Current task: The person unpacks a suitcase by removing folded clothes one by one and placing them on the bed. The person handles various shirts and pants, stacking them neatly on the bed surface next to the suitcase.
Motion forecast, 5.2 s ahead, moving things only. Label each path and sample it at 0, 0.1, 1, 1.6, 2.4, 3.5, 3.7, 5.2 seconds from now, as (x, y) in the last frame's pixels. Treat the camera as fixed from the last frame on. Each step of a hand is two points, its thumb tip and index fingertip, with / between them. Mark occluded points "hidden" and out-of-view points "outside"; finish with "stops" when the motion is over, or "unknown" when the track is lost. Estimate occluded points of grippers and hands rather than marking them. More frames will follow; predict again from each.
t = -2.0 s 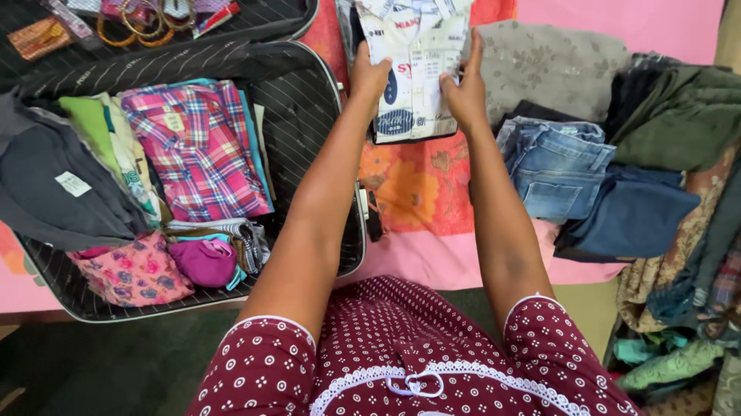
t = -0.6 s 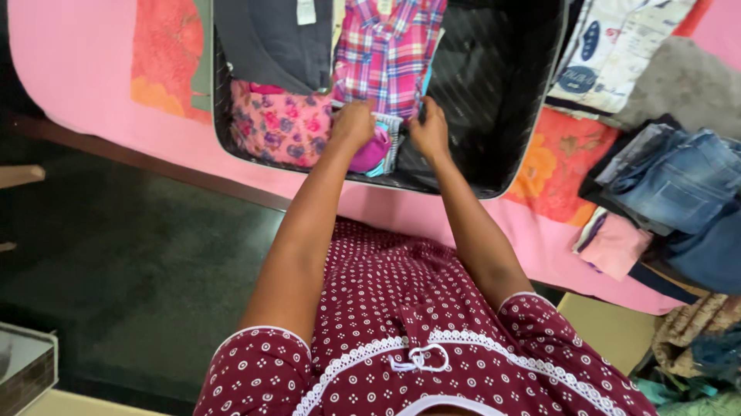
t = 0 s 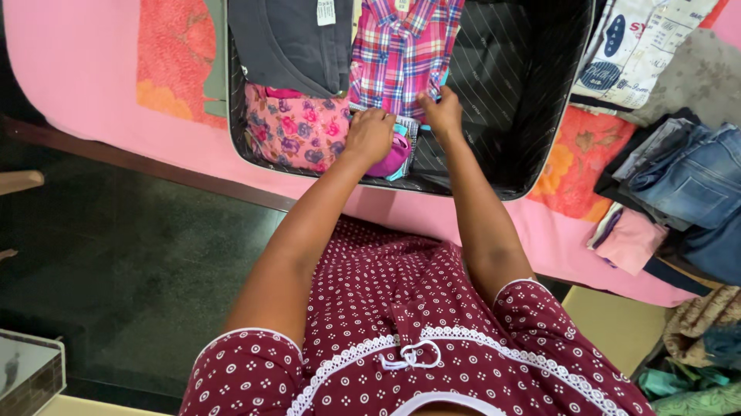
pink plaid shirt: (401, 55) (401, 55) (410, 19) (425, 96) (588, 159) outside outside (690, 31)
left hand: (389, 128)/(391, 119) (392, 126)/(393, 116) (377, 79)/(393, 50) (426, 158)/(428, 125) (551, 114)/(568, 116) outside (631, 18)/outside (425, 95)/(424, 85)
right hand: (419, 96)/(426, 94) (421, 91)/(429, 94) (445, 45)/(427, 62) (443, 103)/(437, 100) (607, 175)/(601, 159) outside (679, 24)/outside (458, 105)/(457, 93)

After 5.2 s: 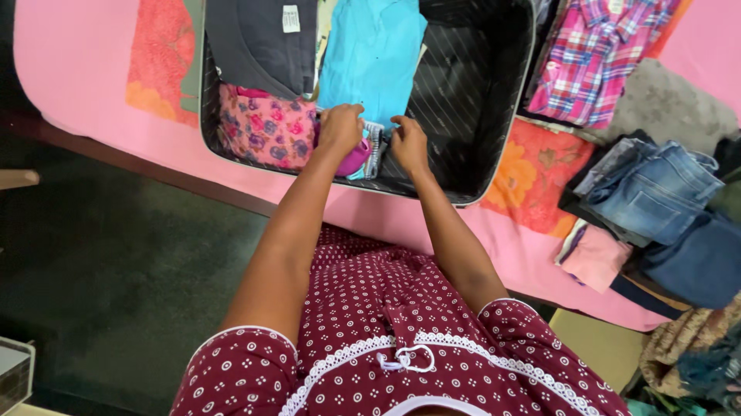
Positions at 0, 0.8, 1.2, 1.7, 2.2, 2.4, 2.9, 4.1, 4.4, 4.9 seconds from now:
turquoise shirt: (370, 60) (369, 65) (386, 55) (401, 83) (407, 93) (409, 110) (469, 138) (558, 184) (558, 181) (531, 174)
left hand: (362, 120)/(362, 111) (371, 137)/(366, 126) (359, 110)/(367, 76) (387, 133)/(397, 121) (363, 87)/(353, 84) (359, 88)/(378, 98) (423, 124)/(434, 118) (517, 170)/(517, 151) (516, 170)/(519, 145) (458, 219)/(466, 193)
right hand: (395, 131)/(395, 120) (387, 114)/(393, 116) (401, 82)/(400, 84) (435, 90)/(409, 92) (426, 120)/(416, 116) (438, 125)/(425, 121) (487, 184)/(477, 160) (557, 202)/(561, 184) (553, 202)/(559, 184) (498, 224)/(521, 206)

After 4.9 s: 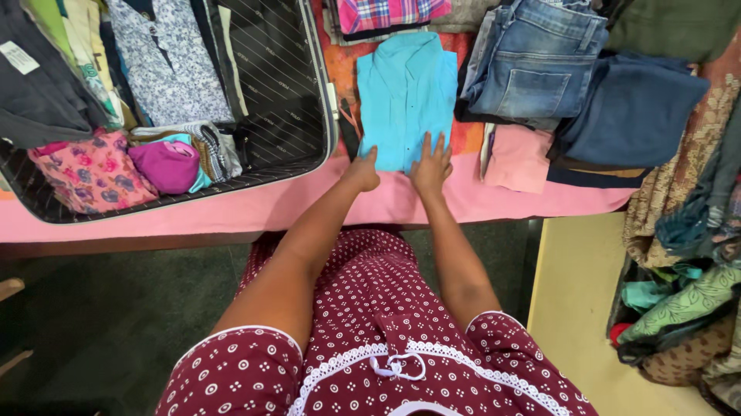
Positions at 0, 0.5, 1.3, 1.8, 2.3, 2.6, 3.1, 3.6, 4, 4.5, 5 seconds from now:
turquoise shirt: (406, 102) (425, 105) stops
blue and white floral shirt: (171, 61) (171, 61) (171, 61) (231, 57) (214, 47) (198, 39) (230, 74) (273, 99) (336, 102) (423, 98) (415, 100)
left hand: (372, 176)/(372, 144) (398, 149)/(398, 137) (243, 104)/(240, 89) (239, 122)/(210, 90) (252, 116)/(225, 78) (227, 106)/(209, 64) (242, 124)/(259, 106) (249, 108)/(240, 81) (302, 77)/(316, 67) (408, 91)/(401, 77) (396, 104)/(379, 76)
right hand: (416, 163)/(429, 135) (413, 139)/(428, 119) (276, 111)/(275, 82) (281, 116)/(293, 109) (254, 90)/(270, 96) (248, 60)/(259, 70) (279, 60)/(259, 67) (301, 100)/(300, 78) (359, 114)/(357, 84) (451, 100)/(459, 79) (444, 122)/(445, 91)

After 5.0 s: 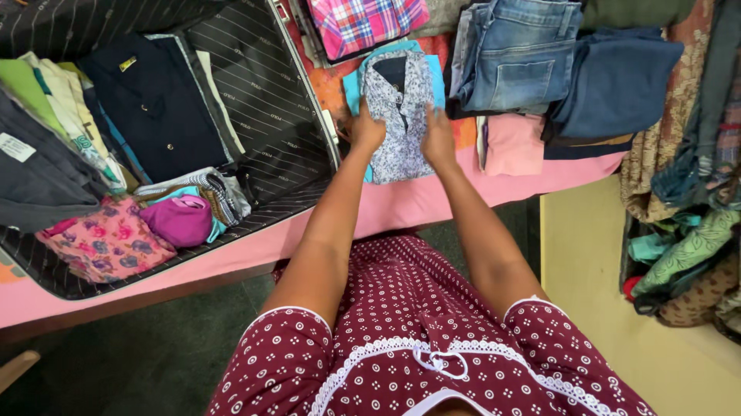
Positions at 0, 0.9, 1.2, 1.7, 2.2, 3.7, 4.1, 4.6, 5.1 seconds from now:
blue and white floral shirt: (399, 116) (427, 117) stops
navy shirt with yellow label: (156, 106) (156, 106) (156, 106) (167, 102) (129, 106) (219, 152) (346, 149) (429, 138) (430, 102)
left hand: (383, 121)/(361, 97) (255, 132)/(251, 123) (216, 144)/(214, 137) (232, 148)/(228, 138) (227, 146)/(215, 125) (218, 127)/(248, 124) (340, 125)/(296, 69) (411, 133)/(386, 83) (405, 93)/(386, 48)
right hand: (431, 132)/(427, 102) (315, 108)/(310, 90) (266, 135)/(266, 123) (260, 143)/(277, 139) (220, 112)/(233, 122) (297, 144)/(290, 120) (398, 145)/(396, 118) (442, 129)/(446, 100) (438, 90)/(455, 44)

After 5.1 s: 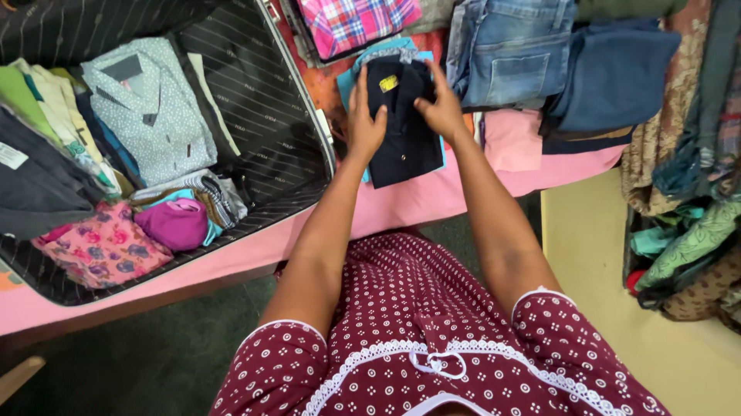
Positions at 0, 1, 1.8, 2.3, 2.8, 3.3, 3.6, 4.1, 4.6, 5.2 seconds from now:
navy shirt with yellow label: (402, 121) (367, 154) (367, 154) (367, 154) (367, 154) (367, 154) (367, 154) hidden hidden hidden
pale blue patterned shirt: (150, 112) (150, 112) (188, 118) (217, 163) (292, 165) (411, 154) (424, 133) (413, 131) (415, 136) (415, 136)
left hand: (383, 109)/(361, 67) (235, 144)/(229, 128) (229, 165)/(221, 142) (239, 190)/(249, 171) (257, 153)/(243, 142) (392, 150)/(373, 107) (397, 135)/(387, 95) (386, 145)/(361, 108) (389, 175)/(380, 148) (224, 187)/(220, 175)
right hand: (418, 104)/(432, 59) (265, 145)/(256, 133) (245, 142)/(258, 120) (270, 119)/(257, 131) (321, 151)/(315, 130) (429, 158)/(432, 125) (437, 140)/(447, 102) (451, 142)/(461, 106) (407, 143)/(414, 114) (291, 165)/(283, 145)

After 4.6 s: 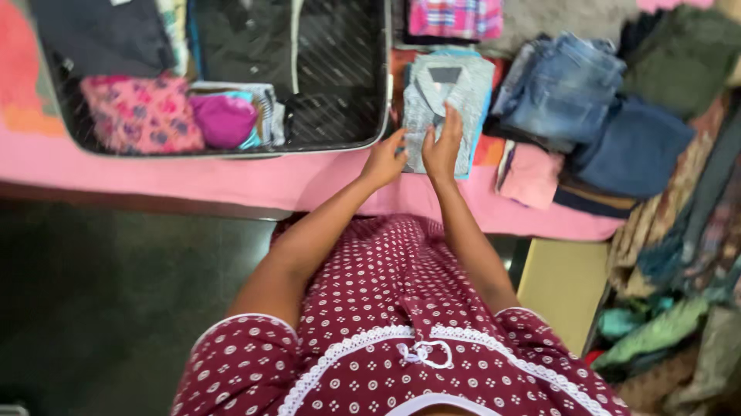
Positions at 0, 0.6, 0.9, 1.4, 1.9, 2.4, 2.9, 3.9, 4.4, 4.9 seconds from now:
charcoal button-up shirt: (243, 40) (243, 40) (243, 40) (255, 36) (253, 34) (244, 31) (228, 42) (341, 95) (445, 99) (438, 101)
left hand: (404, 155)/(405, 127) (251, 105)/(253, 92) (258, 93)/(253, 80) (271, 103)/(246, 70) (267, 98)/(252, 78) (258, 74)/(240, 64) (240, 75)/(214, 45) (299, 90)/(292, 61) (417, 118)/(417, 52) (408, 145)/(395, 94)
right hand: (432, 130)/(448, 104) (322, 108)/(322, 86) (306, 106)/(310, 90) (299, 101)/(320, 89) (307, 92)/(318, 98) (318, 56)/(313, 62) (313, 78)/(302, 84) (384, 110)/(402, 64) (465, 126)/(492, 80) (454, 150)/(485, 119)

